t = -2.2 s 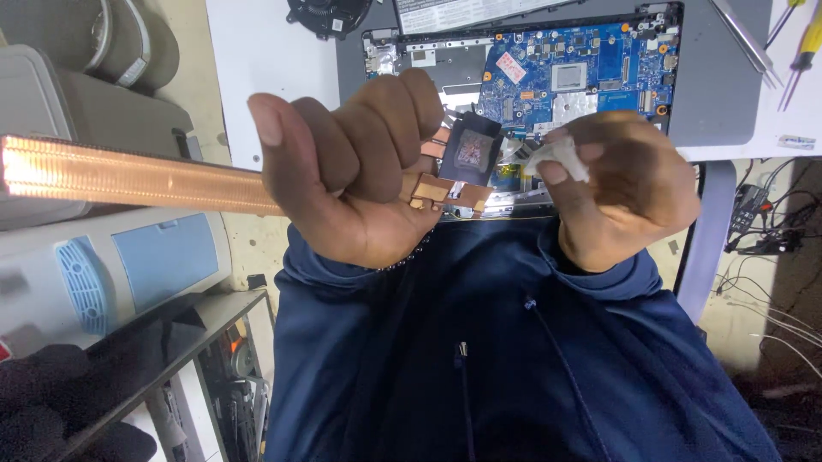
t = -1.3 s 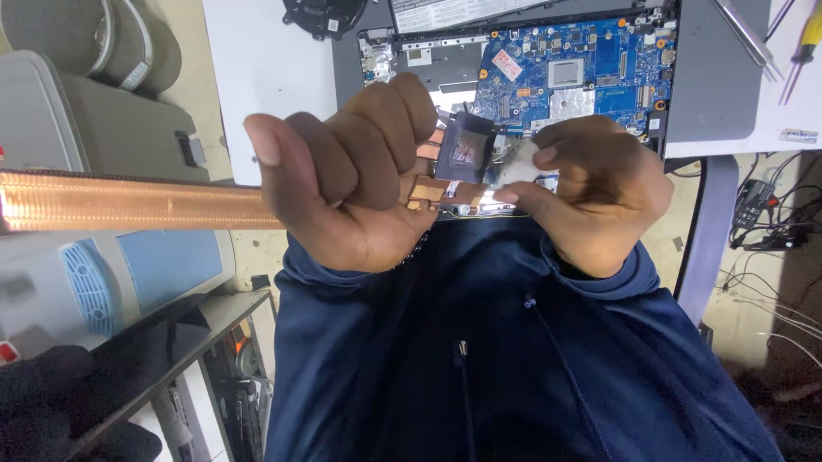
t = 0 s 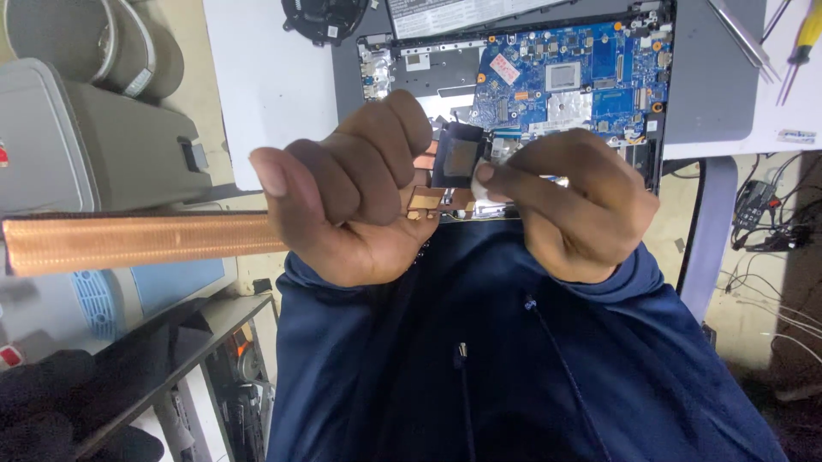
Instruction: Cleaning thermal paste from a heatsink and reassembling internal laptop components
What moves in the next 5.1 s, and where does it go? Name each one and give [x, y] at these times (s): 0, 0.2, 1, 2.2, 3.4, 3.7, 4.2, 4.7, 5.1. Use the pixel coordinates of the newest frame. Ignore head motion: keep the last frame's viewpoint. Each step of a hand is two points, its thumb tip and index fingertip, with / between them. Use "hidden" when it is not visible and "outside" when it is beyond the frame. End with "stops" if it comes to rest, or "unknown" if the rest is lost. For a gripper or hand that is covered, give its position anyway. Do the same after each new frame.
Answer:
copper and black laptop heatsink: [254, 232] [253, 223] [245, 211] [243, 193] [248, 185] [252, 200] [232, 211] [229, 234] [226, 240]
crumpled white cleaning wipe: [483, 184] [485, 162] [480, 162] [484, 151] [485, 160] [533, 99] [549, 142] [508, 162] [517, 156]
left hand: [264, 167]/[348, 222] [270, 156]/[340, 208] [255, 148]/[332, 205] [252, 136]/[327, 191] [267, 128]/[332, 186] [269, 141]/[336, 199] [236, 152]/[323, 204] [228, 176]/[322, 217] [230, 178]/[320, 218]
right hand: [532, 171]/[492, 172] [525, 171]/[501, 163] [519, 159]/[492, 160] [526, 144]/[492, 146] [512, 158]/[493, 151] [561, 91]/[547, 107] [544, 147]/[592, 150] [508, 170]/[531, 175] [510, 155]/[558, 167]

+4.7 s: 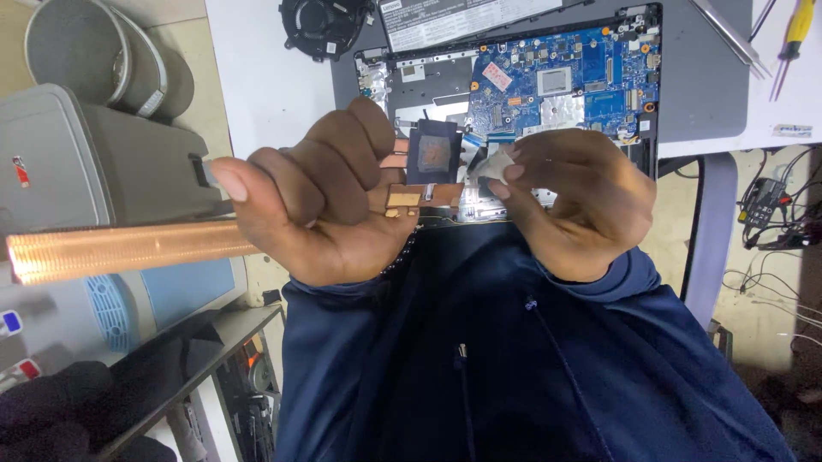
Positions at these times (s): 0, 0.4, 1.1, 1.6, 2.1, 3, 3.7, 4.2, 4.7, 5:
copper and black laptop heatsink: [231, 237] [228, 243] [216, 249] [213, 264] [208, 268] [190, 241] [226, 116] [260, 113] [289, 108] [307, 114]
crumpled white cleaning wipe: [496, 166] [505, 159] [470, 150] [459, 173] [451, 182] [524, 154] [493, 169] [492, 173] [509, 177] [515, 188]
left hand: [229, 185]/[317, 221] [231, 187]/[315, 222] [213, 195]/[305, 232] [207, 207]/[305, 238] [194, 215]/[294, 243] [178, 192]/[274, 229] [258, 61]/[289, 150] [308, 58]/[320, 143] [340, 60]/[342, 142] [360, 65]/[354, 148]
right hand: [496, 174]/[519, 177] [498, 159]/[543, 169] [458, 156]/[454, 176] [447, 178]/[460, 198] [448, 179]/[452, 183] [497, 182]/[511, 181] [473, 188]/[488, 202] [484, 186]/[482, 207] [504, 206]/[501, 218] [514, 218]/[510, 225]

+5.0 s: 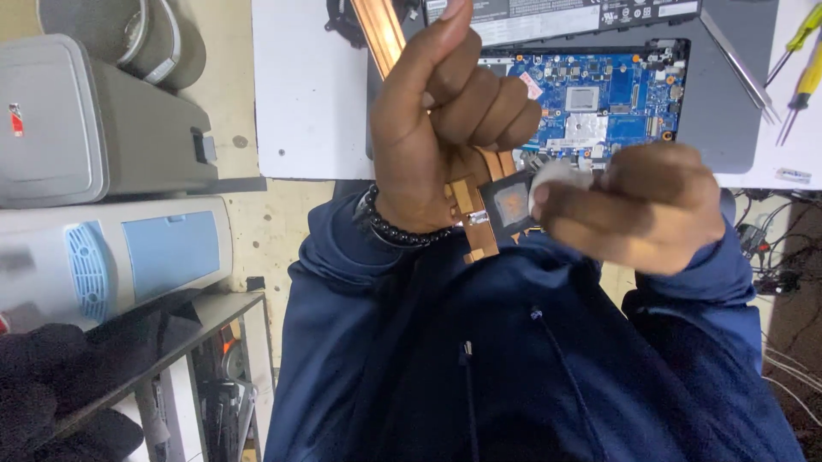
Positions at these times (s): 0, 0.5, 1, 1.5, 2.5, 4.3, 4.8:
copper and black laptop heatsink: [392, 62] [388, 76] [337, 155] [351, 134] [363, 89] [515, 115] [533, 35]
crumpled white cleaning wipe: [557, 178] [644, 180] [572, 185] [517, 167] [500, 164] outside outside
left hand: [459, 16]/[428, 105] [453, 38]/[431, 127] [420, 120]/[415, 192] [427, 92]/[418, 167] [422, 18]/[411, 118] [535, 50]/[486, 119] [576, 32]/[554, 62]
right hand: [551, 209]/[548, 214] [647, 203]/[650, 206] [619, 183]/[602, 199] [579, 149]/[536, 154] [531, 164]/[510, 159] outside unknown

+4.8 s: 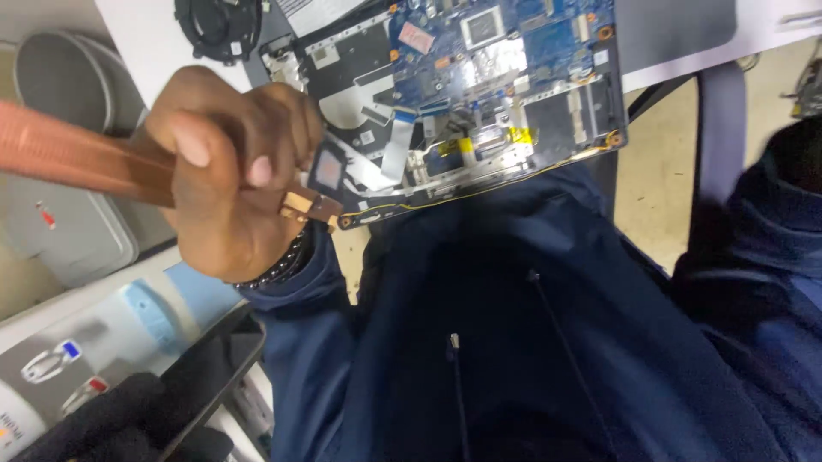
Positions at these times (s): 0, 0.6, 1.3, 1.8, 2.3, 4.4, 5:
copper and black laptop heatsink: [154, 177] [265, 225] [351, 225] [368, 200] [368, 209] [819, 29] outside
left hand: [214, 141]/[233, 163] [255, 297]/[412, 181] [328, 310]/[457, 196] [384, 202]/[384, 162] [395, 185]/[359, 171] [416, 123]/[414, 61] [428, 153]/[402, 73]

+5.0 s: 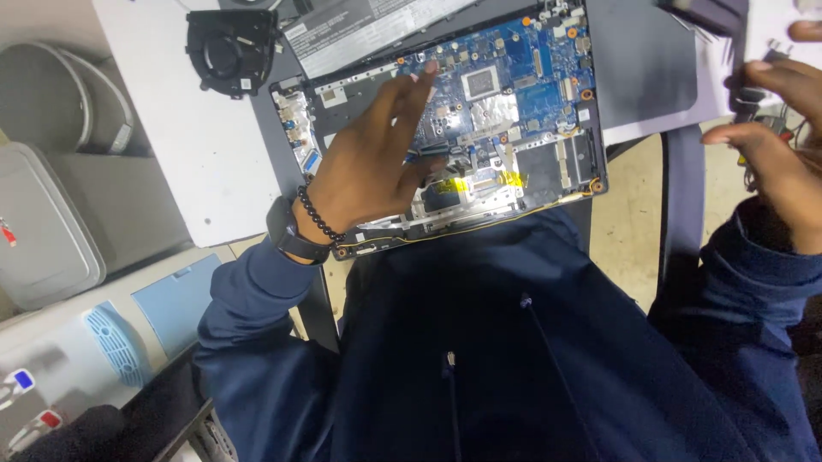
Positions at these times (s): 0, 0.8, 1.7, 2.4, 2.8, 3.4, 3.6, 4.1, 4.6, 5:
copper and black laptop heatsink: [735, 32] [773, 65] [680, 43] [413, 75] [400, 65] [391, 55] [387, 55] [388, 52] [395, 59] [385, 58]
left hand: [443, 157]/[429, 76] [538, 131]/[585, 102] [481, 241]/[504, 193] [350, 115]/[299, 63] [334, 100]/[324, 79] [320, 82]/[314, 68] [319, 82]/[314, 63] [331, 77]/[325, 59] [326, 78]/[334, 68] [322, 93]/[335, 70]
right hand: [717, 122]/[756, 72] [726, 136]/[779, 90] [662, 151]/[704, 93] [474, 124]/[464, 75] [452, 114]/[444, 67] [444, 110]/[437, 68] [440, 111]/[426, 64] [452, 104]/[428, 57] [460, 105]/[432, 62] [464, 94]/[442, 47]

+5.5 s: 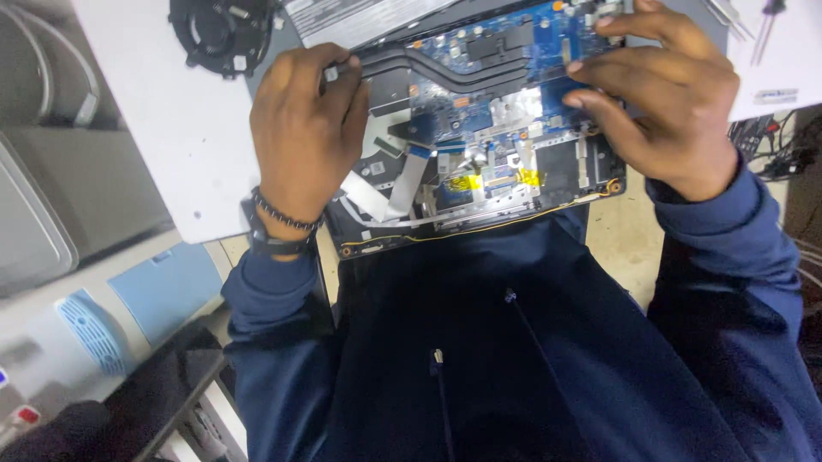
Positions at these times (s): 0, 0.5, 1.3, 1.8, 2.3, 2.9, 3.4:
copper and black laptop heatsink: [421, 63] [426, 81] [432, 115] [431, 79] [427, 109] [432, 154] [433, 132]
left hand: [360, 79]/[357, 72] [469, 93]/[467, 84] [464, 102]/[463, 89] [452, 92]/[468, 84] [494, 91]/[472, 46] [487, 66]/[473, 34] [490, 103]/[470, 54]
right hand: [568, 90]/[579, 79] [536, 78]/[538, 65] [492, 58]/[511, 27] [534, 38]/[537, 26] [523, 60]/[535, 12] [504, 50]/[527, 30] [504, 53]/[527, 33]

